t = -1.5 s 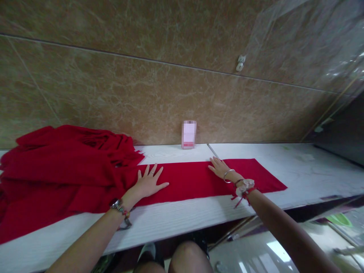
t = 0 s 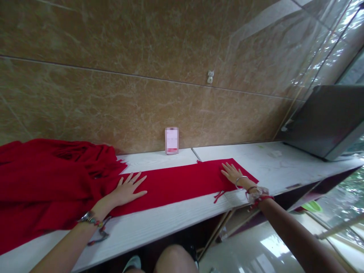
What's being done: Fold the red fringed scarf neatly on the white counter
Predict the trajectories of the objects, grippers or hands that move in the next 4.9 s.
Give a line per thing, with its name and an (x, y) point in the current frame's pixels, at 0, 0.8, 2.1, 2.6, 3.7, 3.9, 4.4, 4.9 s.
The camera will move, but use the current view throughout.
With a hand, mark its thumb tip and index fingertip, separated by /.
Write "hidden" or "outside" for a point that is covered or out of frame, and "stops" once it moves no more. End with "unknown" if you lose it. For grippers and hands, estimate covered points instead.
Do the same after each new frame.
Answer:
red fringed scarf: (165, 186) (178, 184) (161, 190) (149, 188) (175, 171) (193, 166) (212, 180) (210, 182)
left hand: (144, 192)/(144, 177) (164, 181)/(164, 172) (154, 177)/(156, 171) (153, 174)/(156, 172) (186, 144)/(185, 142) (202, 139)/(202, 137) (223, 153)/(225, 152) (220, 159)/(222, 151)
right hand: (222, 174)/(216, 171) (227, 168)/(226, 164) (175, 200)/(169, 187) (156, 202)/(156, 204) (201, 174)/(196, 171) (223, 164)/(219, 164) (248, 172)/(245, 175) (249, 179)/(238, 175)

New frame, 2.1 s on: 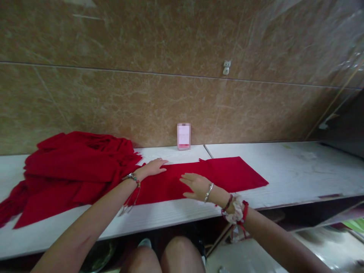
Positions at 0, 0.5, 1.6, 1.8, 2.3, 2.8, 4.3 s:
red fringed scarf: (171, 183) (161, 180) (184, 165) (203, 162) (224, 178) (222, 181) (174, 166)
left hand: (165, 170)/(168, 164) (165, 167)/(167, 166) (197, 140)/(196, 138) (214, 135)/(214, 133) (238, 151)/(240, 150) (234, 158)/(237, 149) (166, 187)/(186, 185)
right hand: (184, 193)/(179, 180) (166, 193)/(166, 195) (209, 170)/(205, 167) (236, 162)/(231, 162) (267, 174)/(263, 176) (267, 181)/(254, 176) (224, 184)/(217, 180)

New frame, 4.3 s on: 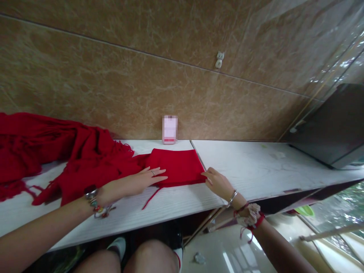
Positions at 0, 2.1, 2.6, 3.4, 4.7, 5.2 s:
red fringed scarf: (156, 162) (141, 164) (137, 165) (136, 165) (138, 166) (175, 168)
left hand: (146, 184)/(168, 181) (170, 173)/(169, 159) (168, 174)/(167, 159) (167, 175)/(165, 160) (167, 174)/(166, 161) (165, 173)/(169, 163)
right hand: (207, 180)/(200, 176) (188, 165)/(188, 158) (174, 162)/(174, 155) (182, 158)/(180, 153) (176, 163)/(174, 156) unknown

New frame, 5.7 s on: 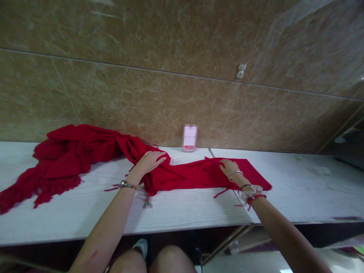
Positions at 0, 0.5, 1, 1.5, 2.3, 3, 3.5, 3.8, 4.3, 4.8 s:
red fringed scarf: (193, 175) (184, 179) (183, 176) (183, 171) (176, 173) (175, 171) (180, 169) (183, 164) (184, 171) (185, 167)
left hand: (165, 158)/(166, 155) (153, 158)/(157, 158) (146, 162)/(149, 152) (98, 147)/(87, 131) (139, 164)/(143, 158) (124, 157)/(136, 145) (111, 172)/(124, 154) (104, 151)/(113, 128) (137, 185)/(146, 170) (154, 171)/(164, 162)

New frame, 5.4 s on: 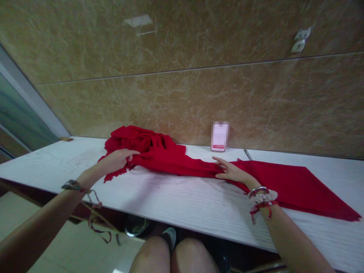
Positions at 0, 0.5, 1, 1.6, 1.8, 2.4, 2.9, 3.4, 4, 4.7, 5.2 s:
red fringed scarf: (208, 170) (205, 174) (210, 175) (208, 177) (204, 177) (202, 179) (202, 179) (203, 179) (203, 178) (201, 177) (199, 178)
left hand: (124, 159)/(138, 156) (148, 153)/(153, 149) (178, 161)/(185, 154) (159, 159)/(164, 159) (153, 180)/(160, 180) (148, 164)/(153, 158) (127, 173)/(130, 174) (145, 164)/(146, 162) (151, 167)/(154, 164) (135, 152)/(135, 153) (145, 179)/(150, 169)
right hand: (215, 176)/(211, 158) (208, 176)/(206, 162) (220, 171)/(212, 164) (213, 173)/(211, 174) (213, 184)/(211, 185) (210, 178)/(207, 167) (209, 180)/(207, 167) (209, 180)/(207, 167) (208, 178)/(206, 167) (207, 181)/(204, 168) (206, 183)/(204, 167)

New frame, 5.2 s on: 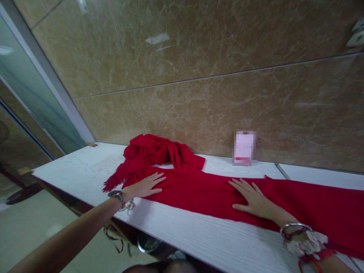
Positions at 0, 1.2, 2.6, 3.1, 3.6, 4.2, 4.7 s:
red fringed scarf: (222, 196) (243, 200) (256, 192) (254, 192) (255, 191) (255, 190) (256, 194)
left hand: (160, 191)/(166, 180) (185, 203)/(189, 180) (212, 214)/(212, 207) (209, 208)/(209, 209) (213, 210)/(213, 212) (209, 202)/(211, 207) (211, 216)/(218, 214)
right hand: (231, 204)/(226, 183) (306, 193)/(313, 183) (240, 213)/(231, 211) (239, 213)/(230, 211) (244, 212)/(232, 213) (244, 210)/(234, 214) (244, 224)/(238, 224)

